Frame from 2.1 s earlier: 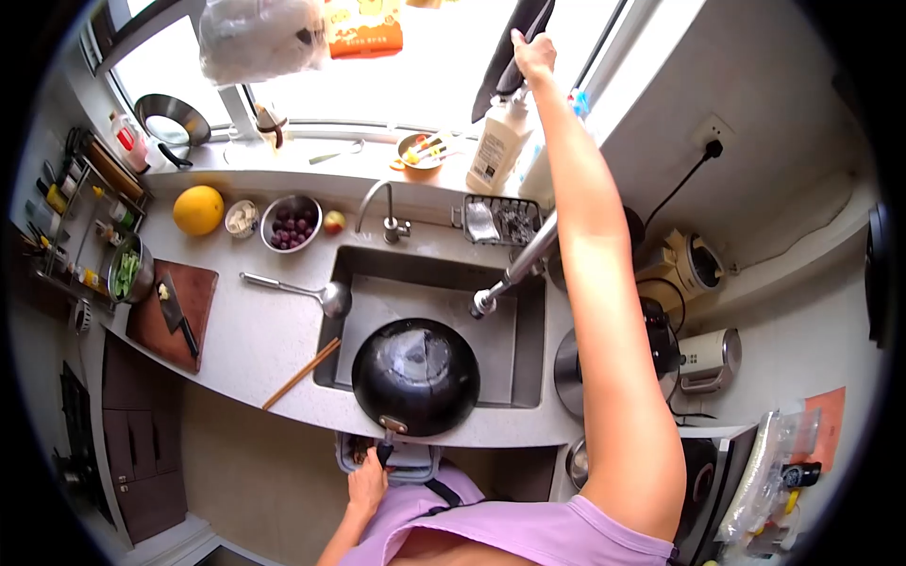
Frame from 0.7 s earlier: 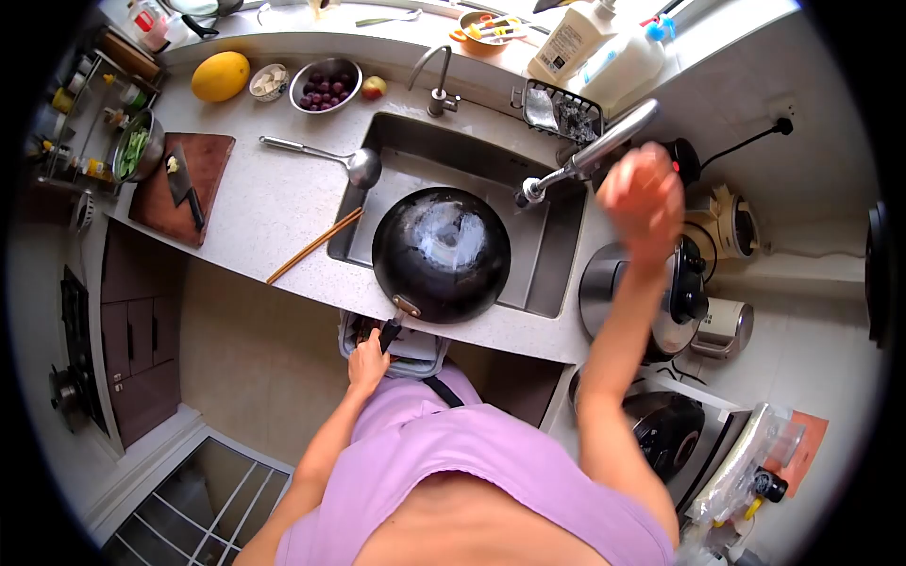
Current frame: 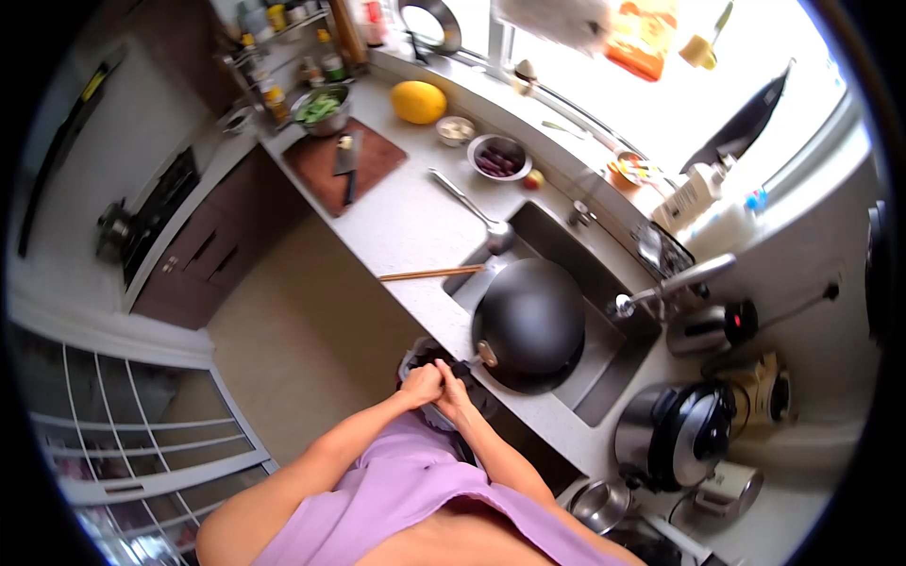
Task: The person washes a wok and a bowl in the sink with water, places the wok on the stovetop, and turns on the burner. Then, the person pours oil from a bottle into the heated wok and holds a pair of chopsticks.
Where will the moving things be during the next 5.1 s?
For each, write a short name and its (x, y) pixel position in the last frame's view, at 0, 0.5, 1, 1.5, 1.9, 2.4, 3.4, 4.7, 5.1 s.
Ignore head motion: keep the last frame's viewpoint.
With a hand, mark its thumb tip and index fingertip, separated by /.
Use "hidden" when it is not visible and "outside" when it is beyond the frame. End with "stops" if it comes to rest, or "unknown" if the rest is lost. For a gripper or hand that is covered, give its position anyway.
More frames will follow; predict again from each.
black wok: (529, 324) (558, 327) (552, 325) (554, 317) (418, 214) (204, 157) (167, 167) stops
left hand: (443, 384)/(440, 377) (433, 374)/(432, 367) (412, 361)/(412, 355) (403, 350)/(417, 339) (286, 303)/(303, 294) (144, 231)/(150, 226) (135, 206)/(136, 206) (125, 222)/(128, 224) (134, 245)/(134, 246)
right hand: (439, 362)/(431, 366) (445, 348)/(440, 352) (424, 334)/(418, 337) (417, 319)/(416, 317) (281, 264)/(285, 258) (140, 222)/(148, 224) (133, 204)/(136, 207) (168, 168)/(171, 169) (162, 160)/(164, 162)

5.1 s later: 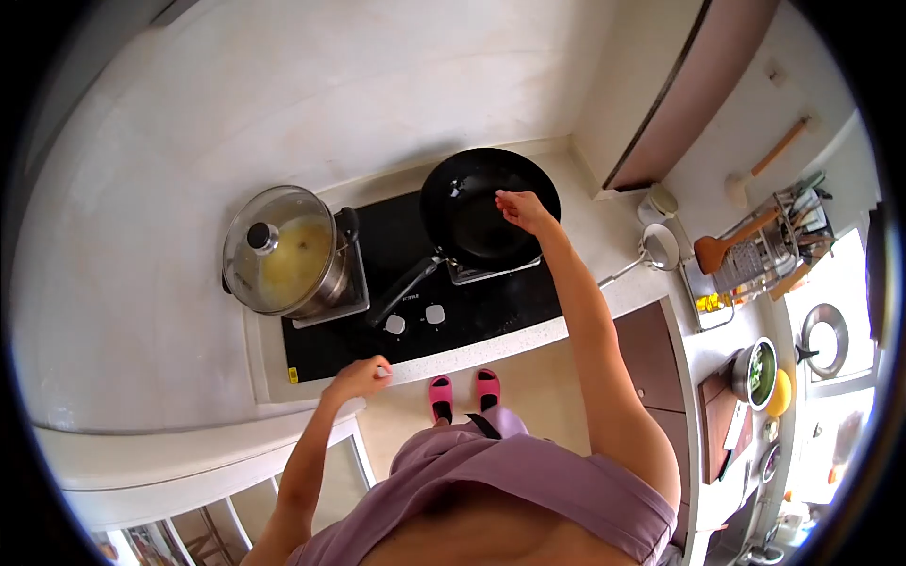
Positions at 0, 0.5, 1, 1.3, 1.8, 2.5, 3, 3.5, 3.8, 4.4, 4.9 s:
left hand: (389, 377)/(383, 371) (445, 338)/(462, 317) (471, 349)/(486, 333) (465, 338)/(485, 315) (427, 328)/(444, 307) (434, 318)/(433, 311) (434, 317)/(432, 309) (435, 317)/(431, 309) (437, 320)/(429, 309) (445, 321)/(433, 305) (451, 316)/(433, 302)
right hand: (496, 197)/(495, 200) (668, 319)/(661, 322) (734, 553)/(730, 555) (724, 529)/(727, 523) (658, 483)/(657, 475) (657, 471)/(657, 463) (666, 455)/(664, 446) (661, 460)/(659, 451) (660, 462)/(658, 453) (656, 469)/(655, 460) (723, 510)/(724, 501)

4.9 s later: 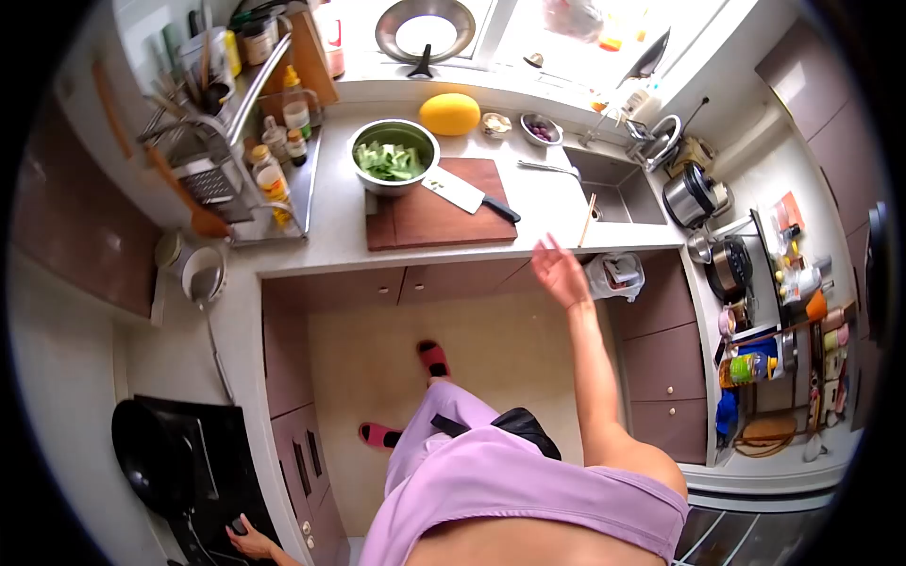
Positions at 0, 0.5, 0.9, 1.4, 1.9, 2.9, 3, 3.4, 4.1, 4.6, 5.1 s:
small bowl of white food pieces: (495, 125) (495, 124) (492, 134) (472, 150) (239, 330) (208, 337) stops
left hand: (237, 516)/(228, 525) (358, 348)/(348, 339) (379, 365)/(369, 360) (366, 390)/(359, 387) (205, 354)/(202, 351) (240, 332)/(237, 320) (290, 321)/(290, 311) (382, 281)/(381, 272) (388, 342)/(385, 335) (396, 330)/(394, 324) (404, 345)/(401, 340)
right hand: (549, 249)/(540, 241) (494, 137)/(506, 108) (490, 140)/(488, 114) (487, 159)/(447, 135) (258, 342)/(219, 321) (441, 236)/(439, 231) (477, 214)/(477, 206) (429, 185)/(433, 168) (444, 169)/(444, 163) (420, 159)/(421, 157) (419, 163)/(418, 166)

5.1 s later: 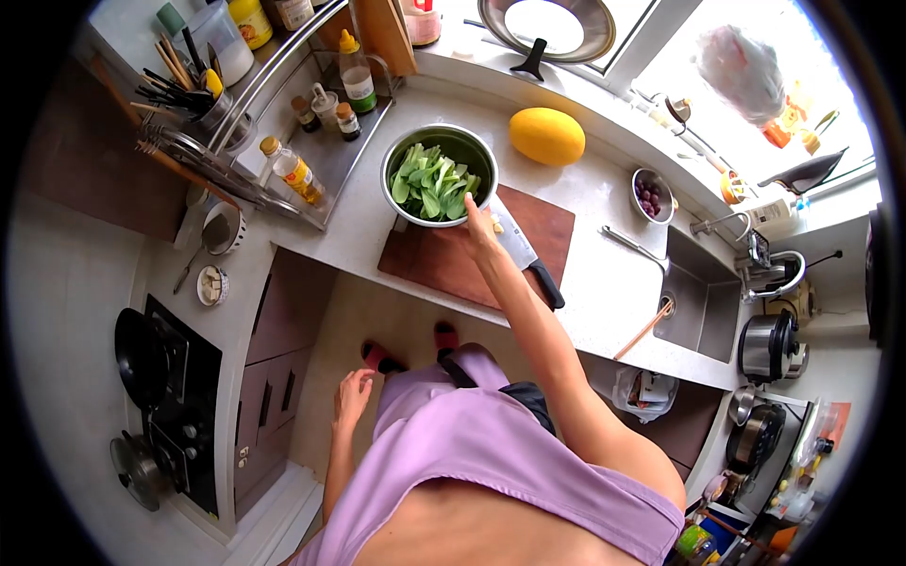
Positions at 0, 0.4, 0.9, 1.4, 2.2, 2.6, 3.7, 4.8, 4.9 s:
small empty steel bowl: (742, 406) (742, 406) (742, 406) (742, 406) (742, 406) (742, 406) (742, 406) (731, 385) (727, 358)
left hand: (368, 381)/(370, 373) (374, 454)/(377, 453) (316, 413)/(319, 413) (296, 381)/(299, 382) (307, 382)/(309, 384) (301, 373)/(302, 376) (394, 363)/(395, 368) (731, 382)/(720, 368) (722, 362)/(711, 354)
right hand: (467, 196)/(472, 194) (548, 376)/(537, 391) (498, 445)/(490, 448) (469, 485)/(460, 486) (473, 488)/(465, 488) (459, 488)/(452, 489) (628, 460)/(624, 455) (729, 403)/(725, 395) (736, 372)/(734, 363)

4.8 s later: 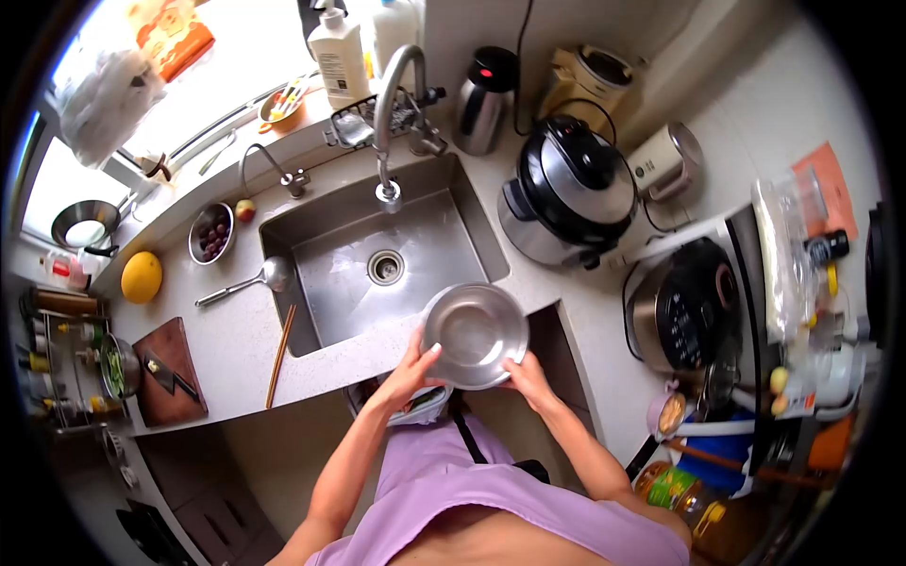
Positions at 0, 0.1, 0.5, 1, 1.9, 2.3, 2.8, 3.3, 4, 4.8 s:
small empty steel bowl: (474, 335) (429, 304) (386, 225) (392, 226) (408, 225) (394, 222) (380, 230) (411, 235) (402, 228) (411, 238)
silver-grey dishcloth: (351, 127) (351, 127) (351, 127) (351, 127) (351, 127) (351, 127) (346, 112) (426, 241) (388, 253) hidden
left hand: (436, 349)/(425, 328) (409, 324)/(406, 314) (362, 231)/(365, 238) (363, 230)/(371, 237) (390, 226)/(385, 206) (381, 229)/(375, 202) (364, 224)/(354, 225) (387, 224)/(386, 229) (373, 213)/(377, 213) (393, 231)/(392, 222)
right hand: (502, 359)/(497, 345) (467, 311)/(472, 291) (431, 129)/(434, 145) (436, 141)/(433, 148) (400, 262)/(394, 247) (412, 176)/(401, 168) (353, 115)/(357, 107) (430, 228)/(433, 227) (387, 250)/(379, 242) (392, 273)/(384, 253)

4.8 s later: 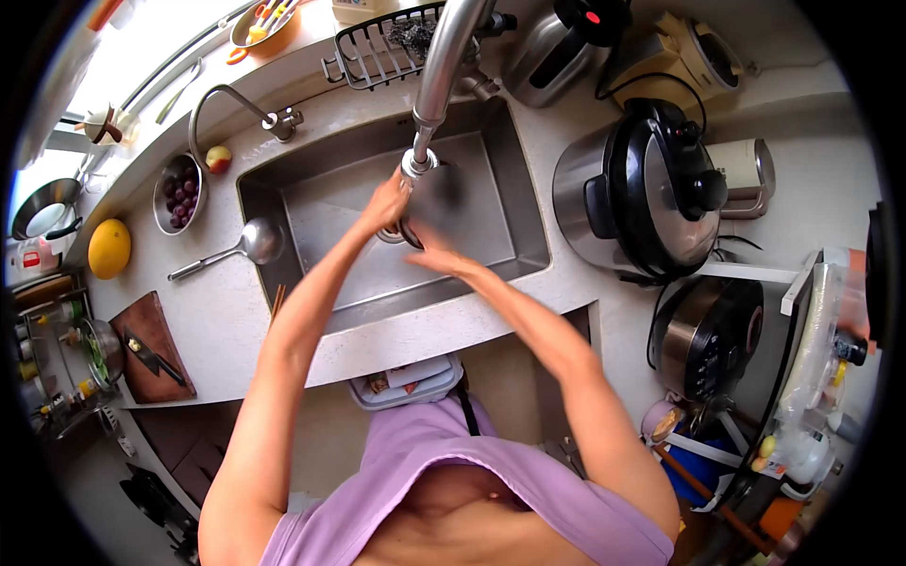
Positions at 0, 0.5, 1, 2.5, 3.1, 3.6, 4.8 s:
small empty steel bowl: (436, 205) (429, 198) (433, 207) (426, 200) (413, 223) (407, 224) (408, 190)
left hand: (411, 188)/(410, 173) (425, 194)/(409, 184) (421, 178)/(409, 175) (447, 183)/(442, 152) (426, 175)/(419, 175) (412, 170)/(406, 185) (437, 223)/(434, 193)
right hand: (408, 251)/(399, 221) (408, 208)/(410, 201) (452, 208)/(433, 189) (418, 210)/(416, 203) (441, 215)/(428, 209) (432, 217)/(426, 211) (462, 188)/(444, 179)

